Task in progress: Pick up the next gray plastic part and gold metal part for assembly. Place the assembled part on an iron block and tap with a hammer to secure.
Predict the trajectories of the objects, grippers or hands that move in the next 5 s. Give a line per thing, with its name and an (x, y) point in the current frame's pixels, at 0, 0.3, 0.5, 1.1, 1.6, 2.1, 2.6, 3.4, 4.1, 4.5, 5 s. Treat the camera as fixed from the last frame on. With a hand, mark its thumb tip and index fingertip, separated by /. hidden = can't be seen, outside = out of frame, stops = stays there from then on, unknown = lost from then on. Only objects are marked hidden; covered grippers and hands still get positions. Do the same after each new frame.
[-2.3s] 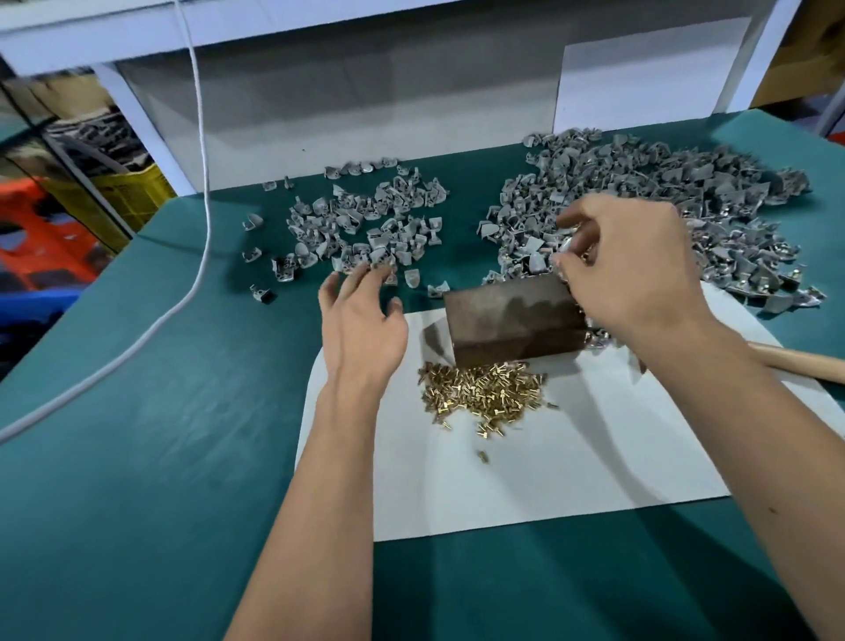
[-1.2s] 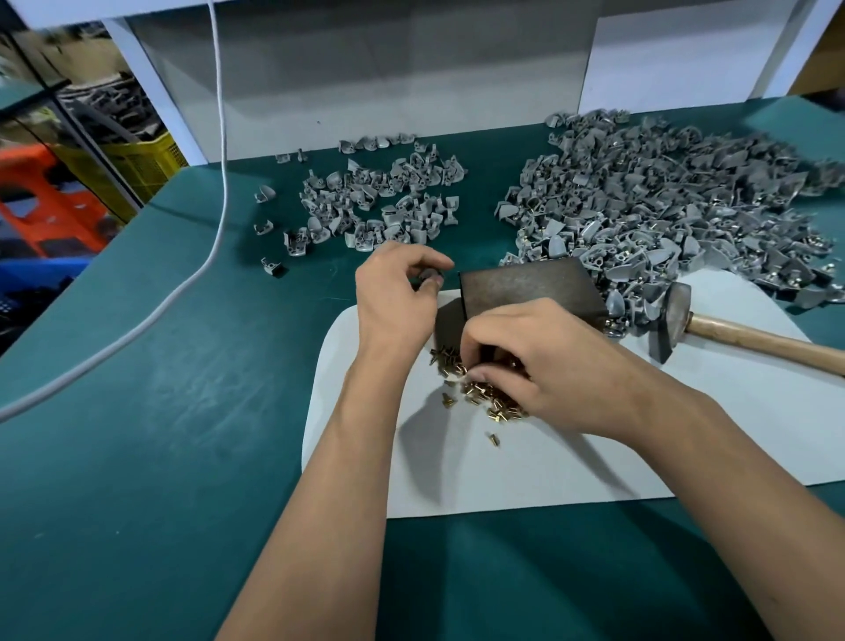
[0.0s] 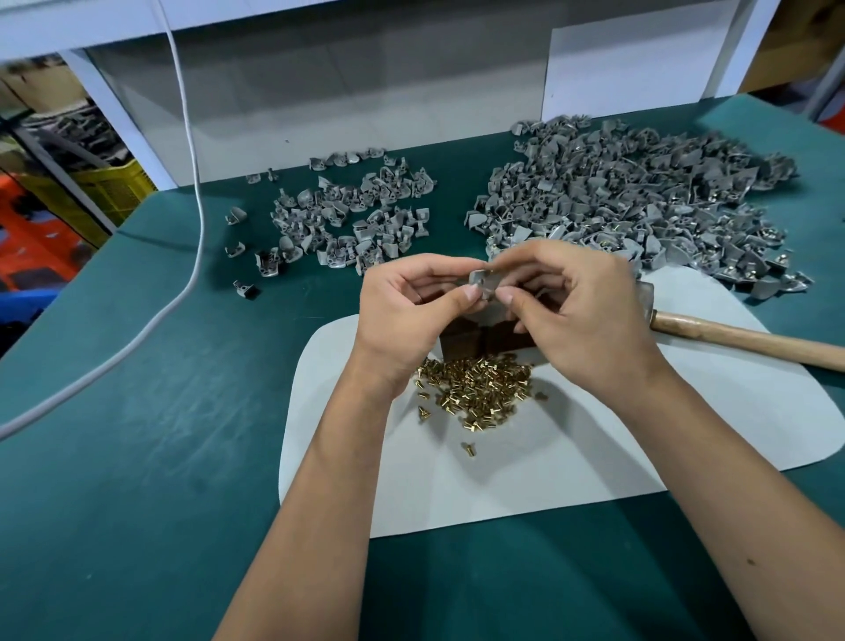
hammer with wooden handle: (723, 334) (723, 334) (723, 334) (723, 334) (723, 334) (723, 334) (723, 334) (729, 337) (700, 281) (682, 292) (688, 289)
small gray plastic part: (481, 282) (490, 287) (495, 290) (506, 289) (497, 274) (493, 273) (493, 279) (497, 306) stops
small gold metal rivet: (492, 291) (497, 286) (501, 287) (507, 293) (503, 274) (497, 273) (496, 280) (497, 303) stops
left hand: (475, 295)/(475, 266) (488, 301)/(493, 269) (490, 304)/(494, 275) (510, 312)/(511, 272) (498, 292)/(494, 259) (495, 300)/(494, 264) (499, 306)/(488, 279) (496, 311)/(498, 296) (487, 313)/(490, 304) stops
right hand: (501, 292)/(488, 267) (502, 290)/(508, 248) (510, 289)/(513, 252) (519, 287)/(528, 260) (515, 270)/(511, 263) (515, 273)/(510, 271) (511, 282)/(507, 280) (657, 329)/(674, 327) (560, 222)/(560, 241) (518, 234)/(532, 248) (509, 247)/(525, 258)

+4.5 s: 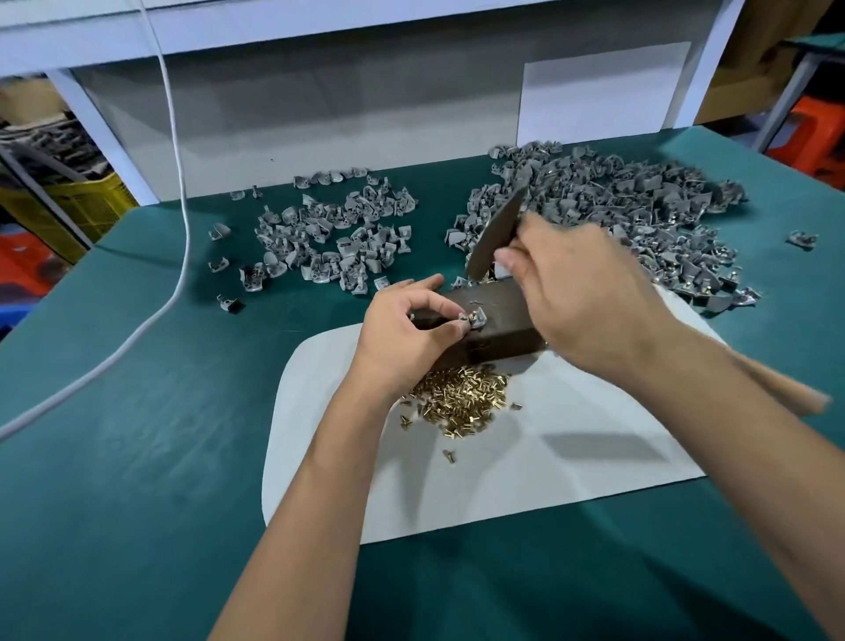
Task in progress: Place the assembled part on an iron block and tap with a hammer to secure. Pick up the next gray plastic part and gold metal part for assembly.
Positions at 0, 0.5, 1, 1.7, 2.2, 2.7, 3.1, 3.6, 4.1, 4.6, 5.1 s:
hammer with wooden handle: (634, 304) (639, 302) (621, 346) (696, 321) (675, 351) stops
small gray plastic part: (475, 317) (475, 321) (471, 324) (476, 314) (478, 311) (513, 281) (526, 260) hidden hidden hidden hidden
small gray plastic part: (382, 282) (382, 282) (382, 282) (382, 282) (382, 282) (382, 282) (382, 282) (398, 307) (370, 282) (447, 278) (463, 285)
small gold metal rivet: (449, 456) (449, 456) (449, 456) (449, 456) (449, 456) (449, 456) (449, 456) (445, 460) (425, 342) (460, 284) (468, 286)
left hand: (464, 327)/(467, 318) (466, 329)/(470, 316) (464, 330)/(468, 317) (464, 318)/(468, 314) (465, 309)/(471, 311) (379, 300)/(387, 283) (383, 310)/(392, 275) (386, 315)/(404, 294) (381, 272)/(381, 275) (451, 297)/(440, 269) (465, 305)/(460, 269)
right hand: (493, 252)/(507, 265) (485, 264)/(501, 274) (494, 287)/(511, 300) (595, 284)/(612, 290) (554, 299)/(552, 289) (497, 280)/(528, 297) (511, 258)/(544, 278) (442, 470)/(442, 451) (433, 339)/(430, 340) (472, 287)/(466, 276) (476, 290)/(474, 272)

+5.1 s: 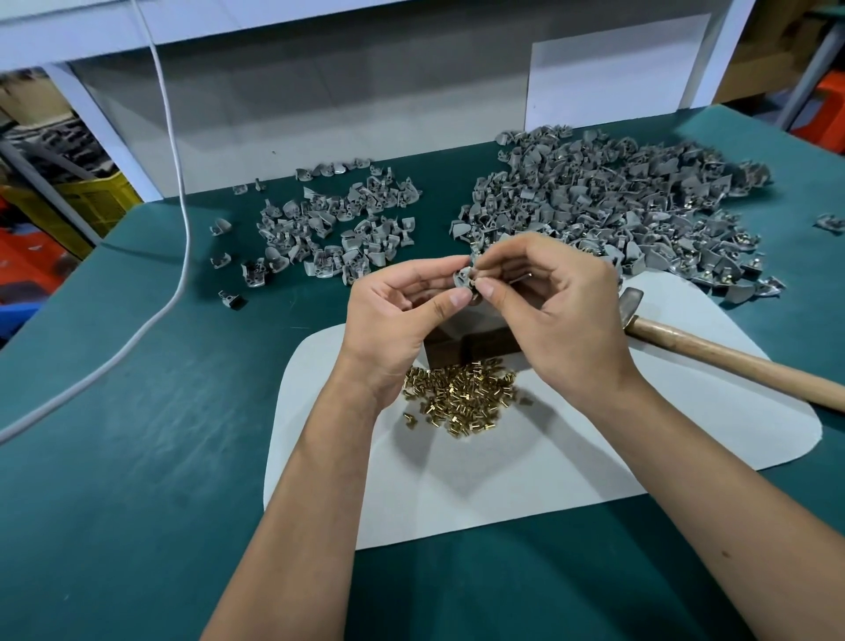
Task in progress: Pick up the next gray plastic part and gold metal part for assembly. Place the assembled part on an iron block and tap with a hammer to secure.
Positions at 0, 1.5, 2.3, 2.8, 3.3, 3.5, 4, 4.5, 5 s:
hammer with wooden handle: (697, 349) (697, 349) (697, 349) (703, 345) (707, 301) (669, 306) (654, 315) (674, 294) (642, 336)
small gray plastic part: (466, 279) (482, 272) (483, 284) (475, 290) (477, 307) (478, 306) (477, 308) stops
small gold metal rivet: (473, 279) (490, 273) (489, 286) (473, 286) (474, 304) stops
left hand: (470, 299)/(464, 261) (480, 295)/(475, 266) (495, 310)/(488, 284) (459, 291)/(468, 281) (463, 314)/(467, 299) (462, 312)/(465, 307) stops
right hand: (481, 283)/(479, 264) (502, 267)/(499, 269) (500, 281)/(495, 281) (639, 343)/(660, 335) (564, 253)/(576, 279) (521, 249)/(541, 276) (499, 255)/(510, 272) (502, 251)/(526, 265) (488, 275)/(509, 284)

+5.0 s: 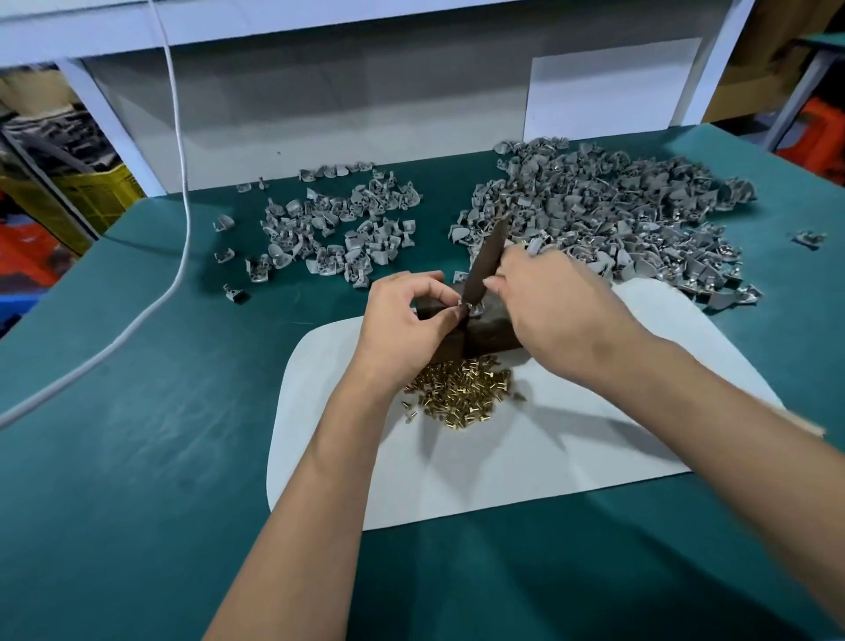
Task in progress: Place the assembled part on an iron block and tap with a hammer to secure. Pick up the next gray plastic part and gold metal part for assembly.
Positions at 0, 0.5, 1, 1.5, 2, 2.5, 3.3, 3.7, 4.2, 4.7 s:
hammer with wooden handle: (627, 330) (662, 299) (718, 334) (684, 340) stops
small gray plastic part: (474, 309) (473, 307) (486, 306) (479, 292) hidden hidden hidden hidden hidden hidden
small gray plastic part: hidden hidden hidden hidden hidden (377, 307) (430, 276) (462, 293) (476, 300) (477, 298)
small gold metal rivet: hidden hidden hidden hidden hidden hidden (457, 301) (478, 295) (480, 302) (481, 303)
left hand: (458, 311)/(461, 307) (461, 311)/(465, 304) (473, 307)/(477, 307) (448, 279)/(453, 285) (387, 294)/(386, 280) (383, 310)/(385, 289) (430, 282)/(432, 263) (449, 296)/(463, 269) (467, 304)/(474, 283) (470, 314)/(471, 282)
right hand: (487, 275)/(506, 285) (506, 266)/(526, 274) (636, 327)/(641, 329) (478, 304)/(482, 290) (424, 376)/(426, 366) (404, 406)/(406, 409) (475, 303)/(459, 293) (489, 293)/(493, 266) (488, 305)/(490, 275) (490, 301)/(498, 268)

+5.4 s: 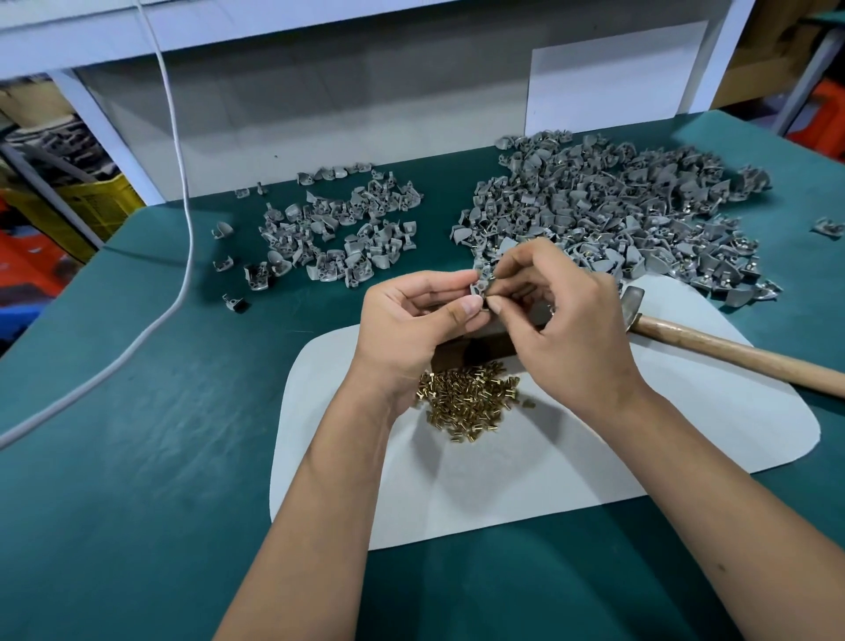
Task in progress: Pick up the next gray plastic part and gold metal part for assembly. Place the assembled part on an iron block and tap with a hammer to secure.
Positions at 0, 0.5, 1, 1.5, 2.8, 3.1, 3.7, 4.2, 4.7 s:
hammer with wooden handle: (701, 345) (701, 345) (701, 345) (701, 345) (654, 294) (666, 298) (683, 291) (661, 317) (666, 313)
small gray plastic part: (481, 287) (486, 288) (492, 289) (495, 298) (486, 308) stops
left hand: (478, 311)/(476, 282) (470, 291)/(476, 276) (491, 310)/(485, 290) (498, 317)/(495, 298) (472, 312)/(478, 307) stops
right hand: (500, 295)/(504, 274) (511, 281)/(506, 279) (514, 287)/(509, 287) (517, 298)/(511, 294) (523, 237)/(528, 256) (530, 231)/(537, 248) (516, 240)/(531, 253) (501, 271)/(522, 282) (509, 245)/(523, 260)

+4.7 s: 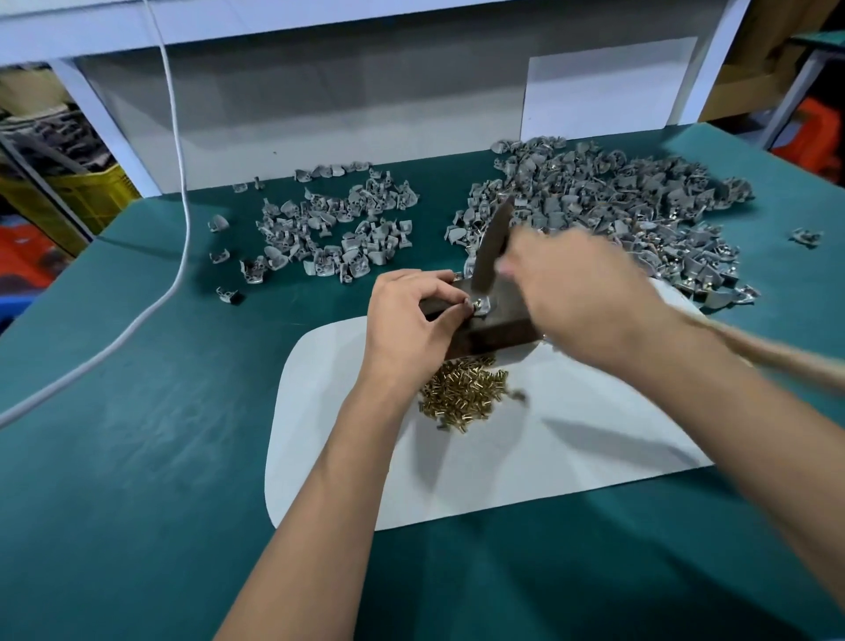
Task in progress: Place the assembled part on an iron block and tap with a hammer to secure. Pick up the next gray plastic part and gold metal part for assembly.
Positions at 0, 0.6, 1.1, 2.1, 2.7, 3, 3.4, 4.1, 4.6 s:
hammer with wooden handle: (647, 304) (717, 332) (680, 344) stops
small gray plastic part: hidden hidden hidden hidden (368, 291) (430, 270) (478, 282) (480, 281) (482, 288)
small gold metal rivet: hidden hidden hidden hidden hidden (471, 304) (485, 282) (485, 278) (486, 288)
left hand: (467, 305)/(469, 298) (469, 302)/(474, 302) (469, 304)/(476, 302) (374, 290)/(370, 284) (371, 289)/(379, 282) (422, 274)/(429, 260) (463, 287)/(470, 274) (474, 288)/(480, 272) (478, 297)/(482, 280)
right hand: (504, 243)/(516, 258) (624, 315)/(598, 315) (486, 320)/(480, 293) (394, 380)/(385, 379) (437, 359)/(426, 362) (486, 301)/(468, 300) (491, 282)/(495, 245) (493, 277)/(502, 259) (498, 287)/(499, 280)

